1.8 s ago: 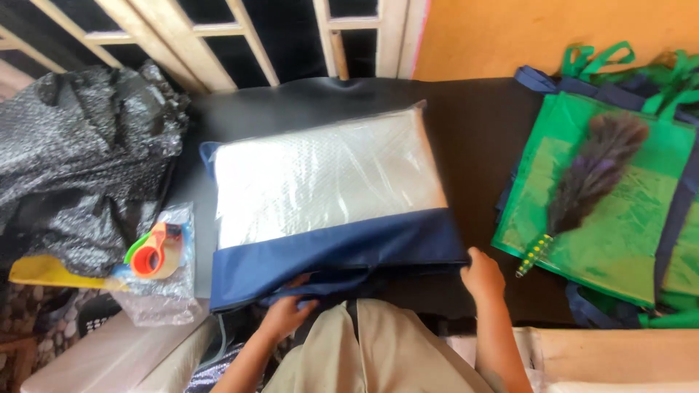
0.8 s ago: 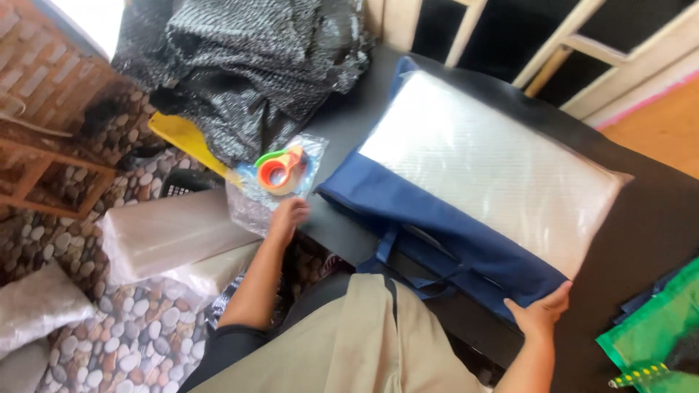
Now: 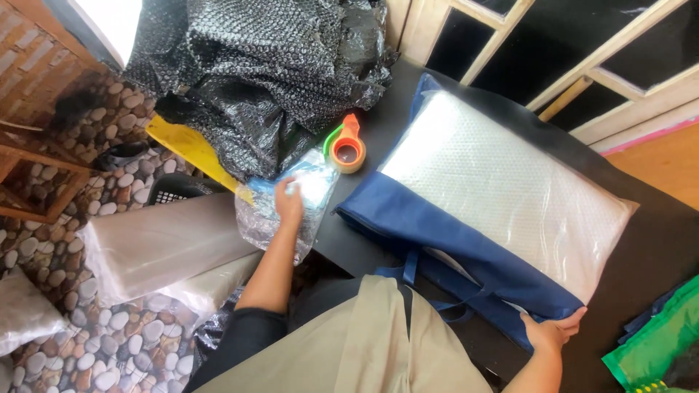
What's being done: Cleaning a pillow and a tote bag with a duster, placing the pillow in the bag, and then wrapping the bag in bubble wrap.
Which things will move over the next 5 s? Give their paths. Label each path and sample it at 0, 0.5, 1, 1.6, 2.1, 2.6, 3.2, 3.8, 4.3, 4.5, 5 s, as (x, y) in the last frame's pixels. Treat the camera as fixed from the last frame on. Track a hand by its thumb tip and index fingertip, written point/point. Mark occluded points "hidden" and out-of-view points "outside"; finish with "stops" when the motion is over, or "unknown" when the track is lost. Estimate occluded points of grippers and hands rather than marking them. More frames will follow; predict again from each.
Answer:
blue tote bag with white pillow inside: (488, 210) (489, 209) (486, 209) (479, 208) (483, 217) (488, 220) (486, 224) (468, 214) (505, 227) (514, 235) (506, 227)
blue product leaflet: hidden hidden hidden (277, 191) (254, 233) (235, 255) (532, 298) outside (454, 297) (458, 289) (513, 228)
clear plastic sleeve of leaflets: (286, 205) (288, 208) (281, 201) (281, 196) (276, 214) (306, 216) stops
left hand: (298, 188)/(296, 180) (255, 234)/(256, 235) (275, 207)/(269, 190) (273, 189)/(271, 197) (238, 241)/(233, 235) (204, 263)/(204, 246) (457, 287)/(461, 286) (424, 260)/(428, 266) (498, 290)/(505, 296) (501, 328)/(505, 335) (466, 326)/(465, 326)
right hand: (523, 311)/(588, 312) (521, 308)/(590, 312) (522, 308)/(586, 309) (518, 309)/(582, 308) (554, 323)/(591, 303) (538, 289)/(571, 268) (532, 305)/(544, 300) outside (445, 307)/(455, 298) (448, 278)/(456, 271) (478, 286)/(498, 276)

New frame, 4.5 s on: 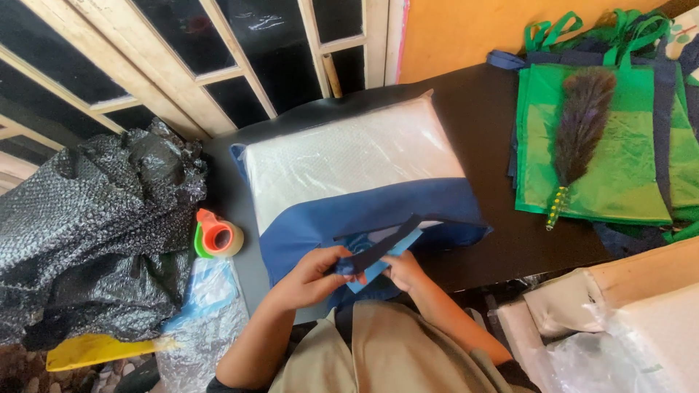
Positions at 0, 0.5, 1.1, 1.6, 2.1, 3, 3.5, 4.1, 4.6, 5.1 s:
blue tote bag with white pillow inside: (358, 191) (358, 189) (361, 187) (365, 186) (364, 185) (356, 194) (349, 194) (351, 195) (346, 211) (339, 208)
blue product leaflet: (380, 257) (358, 185) (344, 171) (342, 176) stops
feather duster: (578, 140) (578, 140) (578, 140) (578, 140) (578, 140) (578, 140) (578, 134) (453, 81) (307, 159) (306, 162)
left hand: (354, 271)/(360, 273) (347, 289)/(352, 289) (351, 302)/(360, 298) (263, 276)/(251, 272) (278, 280)/(276, 281) (246, 277)/(243, 280) (244, 278)/(236, 290) (268, 281)/(271, 286) (260, 293)/(243, 305) (249, 238)/(211, 236)
right hand: (374, 254)/(379, 243) (388, 241)/(393, 223) (362, 210)/(362, 191) (358, 245)/(360, 233) (276, 294)/(290, 289) (431, 248)/(431, 260) (536, 208)/(557, 209) (473, 180)/(472, 178) (373, 190)/(367, 181) (369, 198)/(364, 187)

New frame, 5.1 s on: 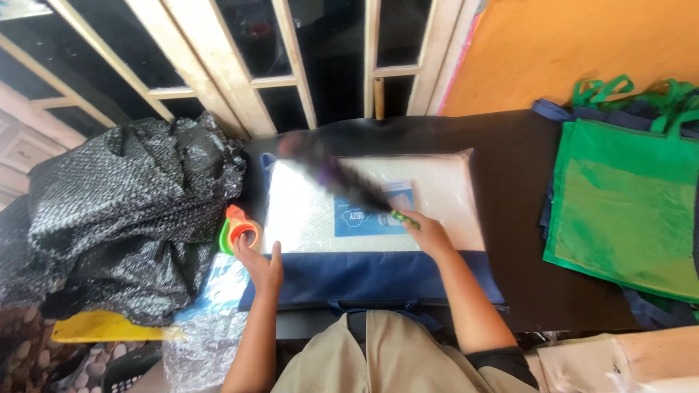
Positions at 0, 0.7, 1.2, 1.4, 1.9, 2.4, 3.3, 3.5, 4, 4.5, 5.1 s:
blue tote bag with white pillow inside: (371, 229) (367, 227) (370, 228) (367, 226) (364, 225) (368, 227) (366, 227) (367, 228) (369, 227) (399, 228) (389, 213)
feather duster: (347, 180) (355, 207) (381, 204) (391, 197) (399, 199) (441, 223) (440, 211) (449, 217) (588, 195) stops
left hand: (278, 244)/(243, 235) (299, 243)/(279, 227) (298, 241)/(279, 226) (298, 240)/(279, 226) (300, 240)/(279, 227) (299, 240)/(279, 227) (299, 241)/(279, 228) (299, 241)/(279, 228) (268, 269)/(257, 275) (227, 250)/(231, 248) (320, 264)/(281, 238)
right hand: (403, 225)/(400, 213) (438, 243)/(436, 237) (457, 257)/(456, 242) (463, 245)/(461, 237) (472, 249)/(468, 241) (515, 280)/(508, 270) (512, 284)/(504, 270) (514, 282)/(509, 269) (502, 263)/(515, 260) (598, 233)/(575, 223) (488, 254)/(509, 241)

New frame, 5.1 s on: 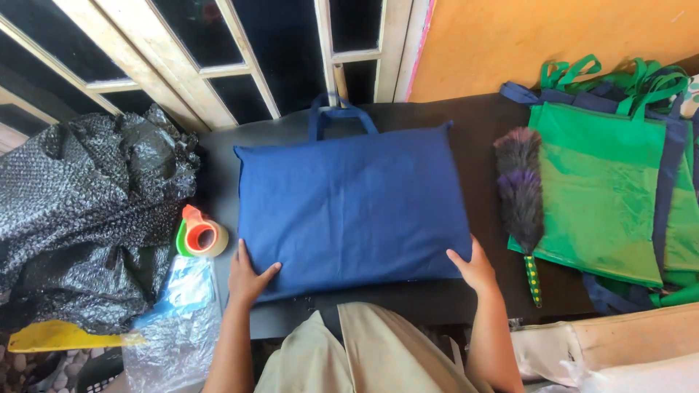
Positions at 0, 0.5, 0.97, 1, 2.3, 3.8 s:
feather duster: (523, 207) (513, 190) (294, 258) (286, 255) (306, 184) (381, 191)
left hand: (279, 265)/(239, 240) (314, 287)/(295, 246) (316, 272)/(296, 269) (316, 276)/(297, 262) (302, 296)/(300, 248) (299, 303)/(290, 269)
right hand: (449, 248)/(472, 233) (511, 257)/(524, 253) (388, 250)/(377, 235) (389, 243)/(379, 231) (382, 236)/(383, 225) (438, 239)/(437, 221)

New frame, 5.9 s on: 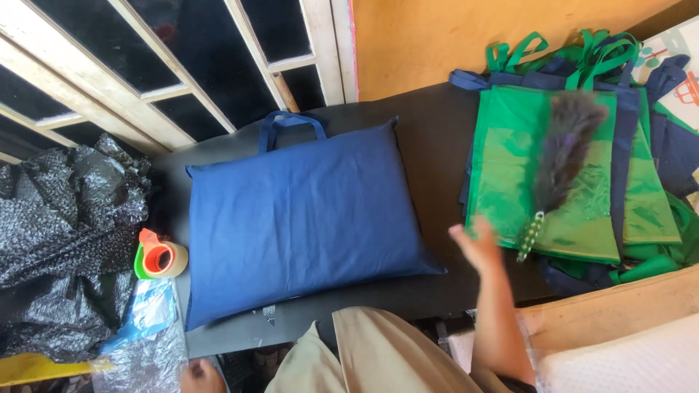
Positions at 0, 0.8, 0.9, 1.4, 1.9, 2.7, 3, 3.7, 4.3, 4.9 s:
blue tote bag with white pillow inside: (304, 218) (473, 159) (485, 162) (527, 173) (508, 175) stops
black bubble wrap sheet: (66, 207) (66, 207) (66, 207) (66, 207) (66, 207) (36, 179) (33, 140) (249, 198) (266, 241) (276, 246)
left hand: (200, 359)/(196, 360) (358, 273)/(354, 253) (382, 291)/(384, 265) (303, 319)/(303, 303) (167, 316)/(155, 308) outside (18, 216)/outside (125, 229)/(128, 193) (132, 240)/(127, 215) (160, 234)/(154, 222)
right hand: (458, 229)/(478, 218) (637, 195)/(631, 183) unknown

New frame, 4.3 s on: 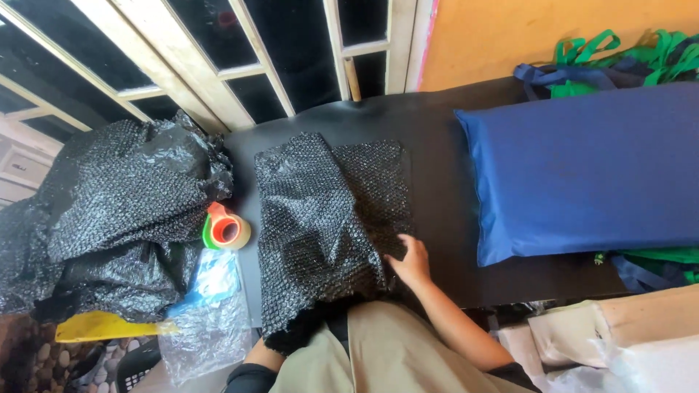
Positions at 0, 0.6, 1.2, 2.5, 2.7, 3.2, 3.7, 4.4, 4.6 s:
blue tote bag with white pillow inside: (590, 175) (590, 175) (590, 175) (590, 175) (590, 175) (590, 175) (637, 166) (565, 181) (556, 183)
black bubble wrap sheet: (322, 229) (335, 234) (268, 229) (263, 207) (269, 207) (274, 213) (302, 209) (295, 197) (295, 197)
left hand: (217, 216)/(215, 192) (241, 213)/(237, 201) (169, 247)/(116, 219) (265, 279)/(246, 264) (243, 277)/(218, 283) (295, 270)/(283, 264) (417, 231)/(416, 204) (424, 171)/(420, 174) (453, 202)/(421, 187)
right hand: (384, 259)/(396, 238) (449, 236)/(455, 230) (442, 247)/(453, 223) (416, 256)/(408, 205) (428, 230)/(435, 184) (502, 185)/(522, 195) (588, 175)/(593, 191) (525, 179)/(525, 174) (665, 195)/(693, 196)

